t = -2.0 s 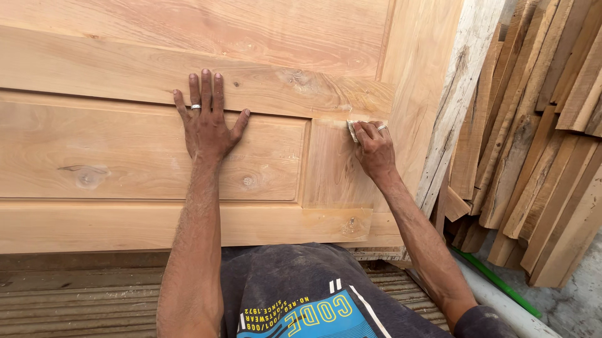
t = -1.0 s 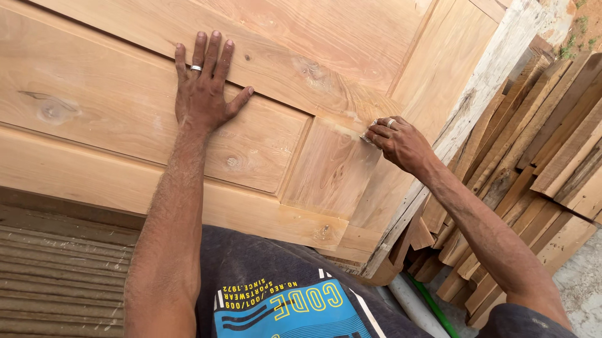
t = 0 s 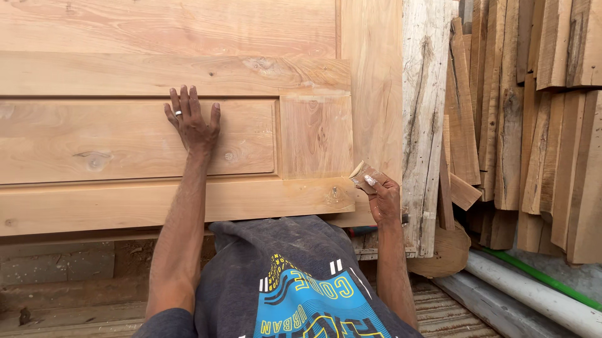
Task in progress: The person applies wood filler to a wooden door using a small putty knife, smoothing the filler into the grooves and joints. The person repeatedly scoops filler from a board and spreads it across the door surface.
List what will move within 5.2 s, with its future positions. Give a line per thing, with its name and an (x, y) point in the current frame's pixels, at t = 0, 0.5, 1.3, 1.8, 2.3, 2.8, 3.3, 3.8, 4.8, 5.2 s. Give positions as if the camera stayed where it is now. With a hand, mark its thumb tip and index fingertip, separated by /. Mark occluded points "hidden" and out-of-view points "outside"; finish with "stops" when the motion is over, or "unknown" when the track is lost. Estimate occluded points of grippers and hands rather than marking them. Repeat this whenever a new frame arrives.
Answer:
small flat putty scraper: (364, 177) (329, 107) (352, 121) (358, 202) (304, 221) (278, 216) (303, 211) (246, 209) (215, 229) (190, 222)
left hand: (219, 110)/(194, 93) (241, 152)/(216, 133) (239, 147)/(213, 129) (234, 147)/(208, 132) (201, 138)/(193, 131) (85, 164)/(52, 145) (80, 163)/(50, 144) (75, 162)/(43, 143) (82, 161)/(47, 141) (88, 163)/(56, 143)
right hand: (368, 181)/(365, 176) (336, 111)/(329, 106) (354, 126)/(351, 119) (363, 201)/(361, 197) (312, 227)/(307, 217) (280, 223)/(278, 211) (303, 213)/(303, 210) (249, 214)/(250, 211) (220, 233)/(214, 218) (193, 240)/(190, 223)

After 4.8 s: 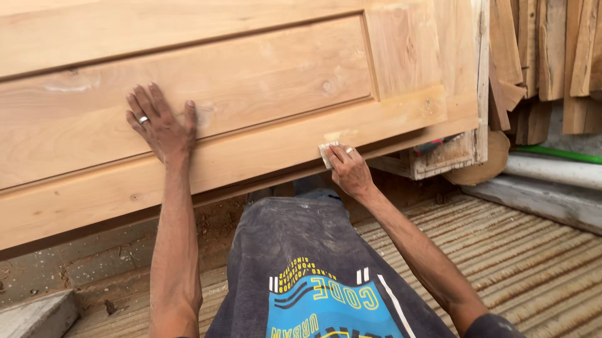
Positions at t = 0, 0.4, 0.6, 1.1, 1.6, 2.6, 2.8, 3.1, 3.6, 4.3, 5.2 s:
small flat putty scraper: (328, 153) (300, 152) (294, 153) (363, 129) (282, 162) (292, 151) (303, 159) (298, 151) (318, 163) (340, 86) (350, 53)
left hand: (187, 100)/(144, 83) (189, 103)/(149, 86) (188, 101)/(148, 84) (191, 98)/(150, 81) (192, 100)/(152, 83) (193, 103)/(153, 86) (194, 102)/(153, 84) (196, 104)/(155, 86) (181, 102)/(145, 92) (193, 111)/(163, 109) (189, 106)/(154, 104)
right hand: (333, 157)/(326, 142) (306, 169)/(301, 153) (299, 166)/(293, 152) (364, 131)/(365, 127) (288, 167)/(288, 160) (296, 164)/(294, 153) (308, 161)/(307, 157) (302, 157)/(304, 150) (322, 158)/(316, 158) (340, 102)/(339, 89) (360, 69)/(350, 53)

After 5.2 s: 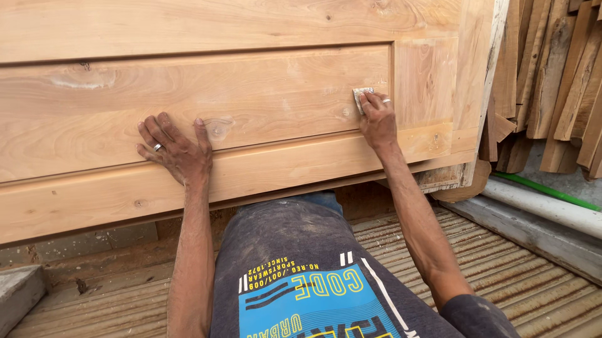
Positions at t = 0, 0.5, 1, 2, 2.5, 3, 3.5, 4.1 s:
small flat putty scraper: (362, 98) (352, 106) (332, 104) (301, 104) (316, 111) (375, 98) (376, 98) (378, 107)
right hand: (368, 114)/(362, 98) (359, 107)/(356, 102) (335, 124)/(331, 105) (305, 115)/(304, 98) (329, 113)/(325, 105) (377, 112)/(376, 95) (384, 106)/(377, 96) (388, 107)/(379, 96)

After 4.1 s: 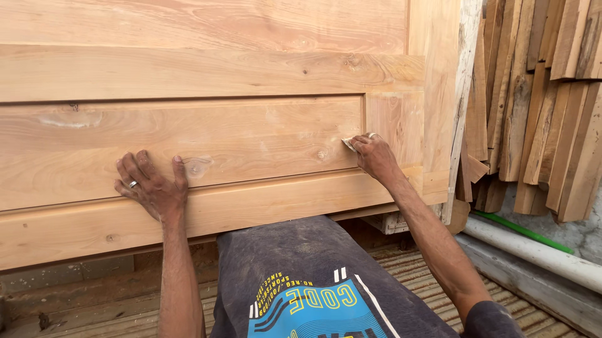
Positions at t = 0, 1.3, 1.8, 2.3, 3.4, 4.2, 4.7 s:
small flat putty scraper: (350, 144) (364, 117) (347, 147) (352, 126) (381, 116) (396, 155) (367, 138)
right hand: (359, 144)/(350, 133) (365, 126)/(367, 118) (355, 144)/(351, 137) (361, 142)/(354, 130) (377, 121)/(378, 112) (399, 157)/(397, 149) (374, 141)/(369, 136)

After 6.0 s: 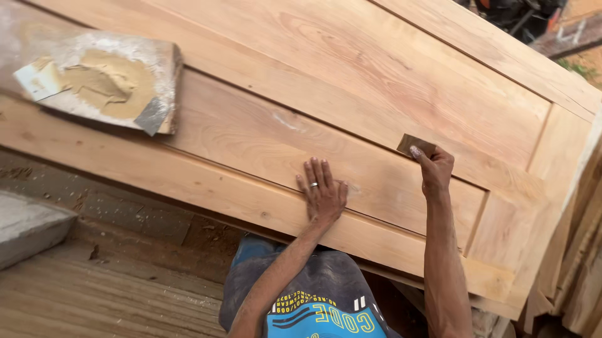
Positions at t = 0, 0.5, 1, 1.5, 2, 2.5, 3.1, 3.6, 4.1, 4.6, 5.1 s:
small flat putty scraper: (415, 146) (187, 132) (196, 118) (391, 207) (501, 181) (475, 150) (509, 167) (444, 148) (463, 141) (482, 160) (429, 209)
left hand: (343, 183)/(322, 161) (251, 172)/(238, 158) (259, 177)/(246, 157) (325, 129)/(315, 108) (407, 109)/(396, 84) (402, 115)/(388, 89) (406, 112)/(389, 86) (402, 113)/(385, 86) (403, 113)/(384, 87) (403, 117)/(385, 91) (415, 109)/(396, 86)
right hand: (413, 148)/(415, 147) (200, 140)/(178, 130) (197, 124)/(196, 120) (396, 211)/(394, 202) (499, 185)/(501, 179) (476, 166)/(481, 153) (504, 170)/(509, 162) (451, 156)/(454, 149) (466, 153)/(462, 139) (489, 167)/(477, 159) (436, 210)/(433, 206)

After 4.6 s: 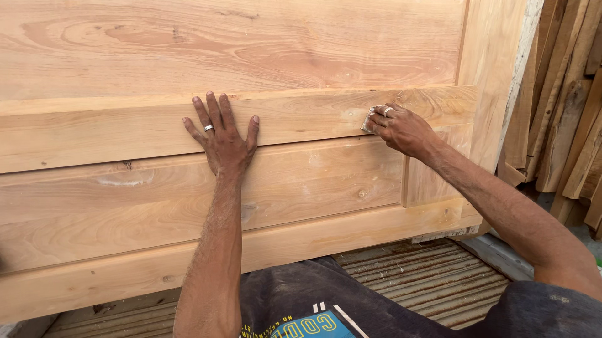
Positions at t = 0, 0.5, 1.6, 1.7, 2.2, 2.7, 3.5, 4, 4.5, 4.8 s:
small flat putty scraper: (370, 121) (332, 208) (402, 259) (384, 266) (295, 239) (281, 224) (256, 202) (252, 202) (248, 187) (208, 207)
left hand: (255, 121)/(221, 99) (261, 109)/(228, 89) (120, 311)/(90, 307) (114, 315)/(82, 312) (63, 310)/(15, 314) (46, 299)/outside (39, 297)/outside (47, 290)/outside (52, 289)/outside (51, 287)/outside
right hand: (379, 127)/(365, 123) (339, 206)/(336, 202) (413, 261)/(407, 249) (395, 267)/(388, 255) (294, 259)/(297, 240) (281, 225)/(280, 215) (265, 215)/(260, 202) (255, 205)/(255, 198) (245, 198)/(248, 189) (213, 209)/(212, 207)

